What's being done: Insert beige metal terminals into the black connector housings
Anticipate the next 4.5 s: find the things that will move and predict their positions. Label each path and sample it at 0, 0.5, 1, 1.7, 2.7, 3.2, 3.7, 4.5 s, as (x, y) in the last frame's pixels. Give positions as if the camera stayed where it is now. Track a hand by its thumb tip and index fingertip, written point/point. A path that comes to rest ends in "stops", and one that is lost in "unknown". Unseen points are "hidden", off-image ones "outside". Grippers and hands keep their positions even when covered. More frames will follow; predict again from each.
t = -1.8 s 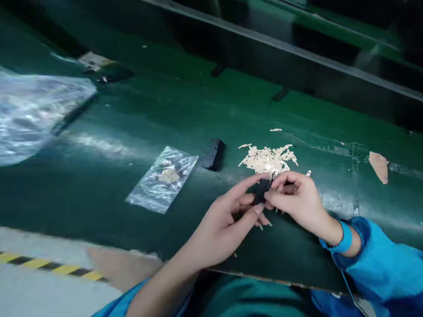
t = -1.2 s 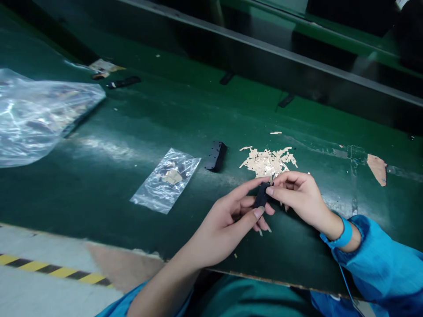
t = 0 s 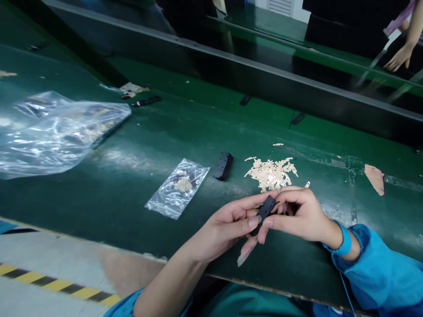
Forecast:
black plastic connector housing: (264, 212) (261, 216) (263, 220) (273, 218) hidden hidden hidden hidden
small amber and black terminal strip: hidden hidden hidden hidden (247, 235) (252, 226) (264, 211) (275, 203)
left hand: (261, 220)/(277, 193) (257, 223)/(269, 214) (261, 228)/(277, 223) (273, 218)/(281, 216) (238, 233)/(236, 241) (248, 221)/(253, 226) (258, 209)/(267, 214) (261, 198)/(256, 204)
right hand: (260, 222)/(272, 222) (271, 209)/(279, 208) (270, 215)/(281, 211) (270, 232)/(270, 224) (250, 249)/(253, 236) (258, 227)/(255, 234) (267, 211)/(264, 216) (283, 203)/(279, 211)

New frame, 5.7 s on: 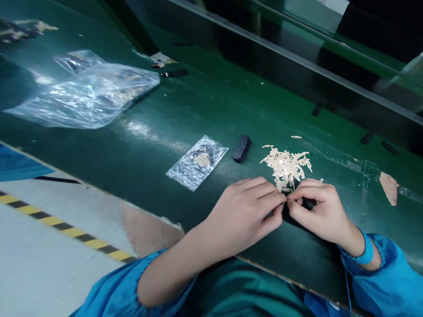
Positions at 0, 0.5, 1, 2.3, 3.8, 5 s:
small amber and black terminal strip: (287, 196) (281, 195) (286, 199) (286, 192) (281, 189) (281, 187)
left hand: (281, 204)/(283, 208) (271, 197)/(277, 202) (281, 203)/(274, 212) (289, 191)/(279, 203) (269, 200)/(275, 174) (271, 204)/(280, 181)
right hand: (293, 200)/(287, 210) (297, 189)/(292, 197) (285, 201)/(285, 197) (282, 199)/(286, 201) (281, 191)/(284, 195) (280, 193)/(283, 196)

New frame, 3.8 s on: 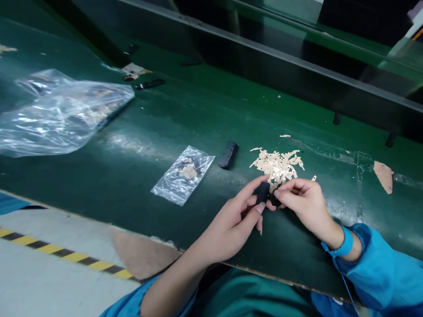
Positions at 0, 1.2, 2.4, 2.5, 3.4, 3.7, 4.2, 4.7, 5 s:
left hand: (262, 204)/(267, 176) (265, 208)/(272, 183) (266, 205)/(270, 182) (266, 205)/(270, 181) (267, 204)/(269, 181) (271, 209)/(274, 182) (269, 207)/(273, 179) stops
right hand: (273, 194)/(277, 198) (272, 196)/(276, 199) (268, 196)/(274, 199) (269, 195)/(274, 198) (269, 201)/(274, 195) (269, 201)/(275, 196) (267, 198)/(273, 199) (272, 193)/(277, 196) (274, 193)/(276, 194)

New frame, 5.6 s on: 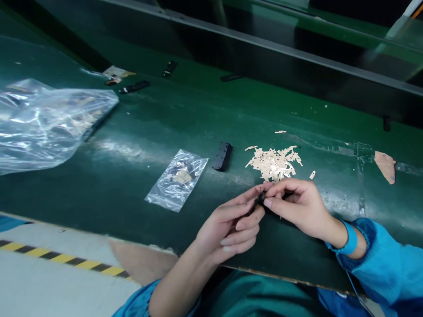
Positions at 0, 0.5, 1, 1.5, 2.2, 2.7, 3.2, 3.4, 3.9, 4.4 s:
black plastic connector housing: (256, 203) (276, 201) (274, 199) (263, 193) (259, 195) (259, 196) (257, 201) (255, 201) (256, 203) (258, 223)
left hand: (256, 202)/(266, 191) (257, 204)/(267, 195) (255, 201)/(269, 188) (257, 192)/(255, 189) (264, 192)/(263, 197) (263, 193)/(264, 189) (263, 198)/(267, 191) (261, 198)/(265, 190) (262, 199)/(266, 194) (262, 220)/(268, 197)
right hand: (263, 204)/(265, 200) (263, 203)/(266, 204) (265, 200)/(268, 203) (266, 202)/(267, 201) (269, 197)/(273, 202) (259, 209)/(273, 213) (261, 205)/(273, 213) (267, 199)/(269, 192) (270, 193)/(277, 199) (267, 222)/(269, 215)

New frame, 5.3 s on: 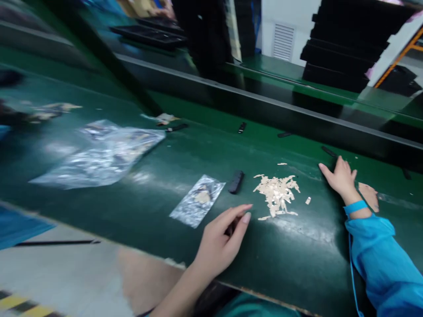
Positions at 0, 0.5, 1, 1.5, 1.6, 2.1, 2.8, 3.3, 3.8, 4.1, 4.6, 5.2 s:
black plastic connector housing: (329, 152) (339, 169) stops
small clear plastic bag: (198, 200) (198, 200) (198, 200) (223, 208) (224, 204) (216, 205) (228, 214) (254, 220) (246, 209) (242, 213) (242, 216) (223, 216)
pile of beige pieces: (276, 192) (276, 192) (276, 192) (276, 192) (276, 192) (273, 184) (281, 183) stops
bunch of beige and black terminals: (202, 195) (202, 195) (202, 195) (224, 207) (227, 203) (217, 205) (225, 214) (250, 226) (241, 215) (240, 215) (240, 222) (267, 244)
left hand: (247, 219)/(250, 210) (195, 217)/(194, 218) (203, 227)/(209, 227) (223, 218)/(229, 223) (222, 215)/(228, 220) (214, 214)/(218, 222) (208, 212)/(215, 208) (234, 213)/(231, 225) (228, 199)/(230, 199) (227, 201)/(229, 203) (219, 206)/(221, 206) (201, 208)/(201, 209)
right hand: (321, 165)/(339, 156) (298, 190)/(298, 178) (261, 236)/(263, 203) (240, 213)/(237, 221) (248, 208)/(243, 217) (272, 202)/(274, 187) (247, 217)/(235, 215) (269, 232)/(256, 228) (247, 231)/(245, 208) (237, 228)/(237, 225) (245, 227)/(247, 232) (281, 240)/(280, 245)

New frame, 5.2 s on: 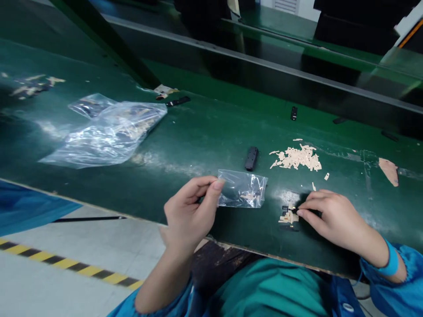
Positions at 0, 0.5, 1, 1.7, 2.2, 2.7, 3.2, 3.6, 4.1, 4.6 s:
small clear plastic bag: (242, 189) (250, 193) (256, 196) (205, 180) (201, 176) stops
beige-backed terminal strip: hidden hidden hidden hidden hidden (294, 208) (303, 196) (304, 182) (304, 172) (302, 169)
left hand: (220, 182)/(219, 183) (224, 179)/(224, 183) (240, 182)/(239, 186) (216, 181)/(211, 169) (285, 207)/(281, 216) (286, 207)/(285, 215) (290, 208)/(287, 196) (305, 169)/(301, 174) (300, 170)/(307, 175) (297, 169)/(300, 171)
right hand: (300, 212)/(298, 215) (281, 203)/(274, 203) (266, 212)/(270, 210) (298, 205)/(290, 200) (298, 205)/(292, 199) (299, 211)/(297, 217) (307, 199)/(307, 204) (305, 185)/(301, 191) (306, 175)/(300, 182) (306, 176)/(300, 183)

